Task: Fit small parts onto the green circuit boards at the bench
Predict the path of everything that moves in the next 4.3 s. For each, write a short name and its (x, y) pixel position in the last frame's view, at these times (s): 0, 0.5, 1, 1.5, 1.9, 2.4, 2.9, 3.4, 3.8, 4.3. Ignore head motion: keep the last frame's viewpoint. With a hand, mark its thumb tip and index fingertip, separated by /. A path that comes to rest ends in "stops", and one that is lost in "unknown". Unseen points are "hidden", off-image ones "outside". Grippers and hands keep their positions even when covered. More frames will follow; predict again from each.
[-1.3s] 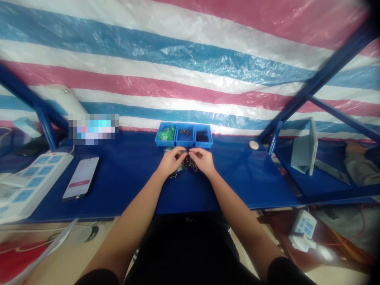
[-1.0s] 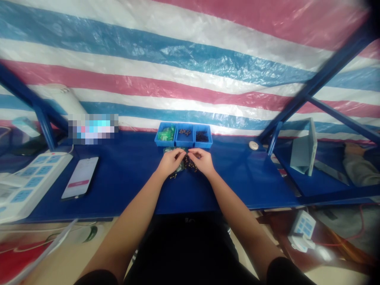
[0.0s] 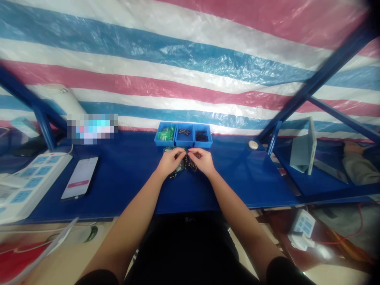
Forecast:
small black component: hidden hidden (192, 159) (193, 152) (188, 154) stops
right hand: (189, 154)/(189, 151) (200, 143)/(200, 136) (195, 161)/(192, 159) (195, 153)/(193, 154) (190, 155)/(189, 155) stops

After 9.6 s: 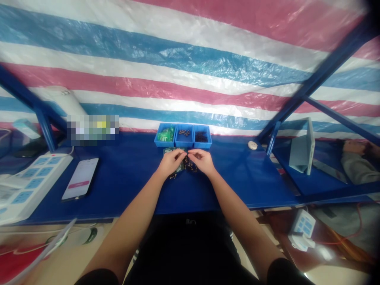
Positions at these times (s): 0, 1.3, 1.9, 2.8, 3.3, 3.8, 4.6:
small black component: hidden (194, 163) (188, 153) stops
right hand: (189, 156)/(189, 153) (198, 165)/(195, 163) (189, 157)/(188, 152) stops

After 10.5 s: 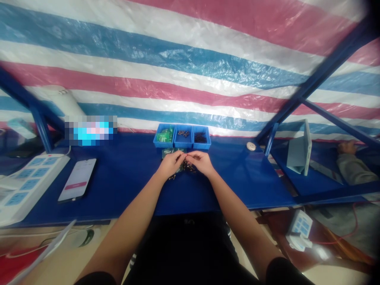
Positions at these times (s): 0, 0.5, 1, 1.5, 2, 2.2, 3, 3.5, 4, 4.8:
small black component: (186, 156) (196, 148) (190, 147) hidden hidden hidden hidden hidden hidden hidden
right hand: (187, 159)/(187, 156) (197, 148)/(197, 147) (192, 150)/(189, 148) (191, 162)/(188, 161) (192, 156)/(191, 155) stops

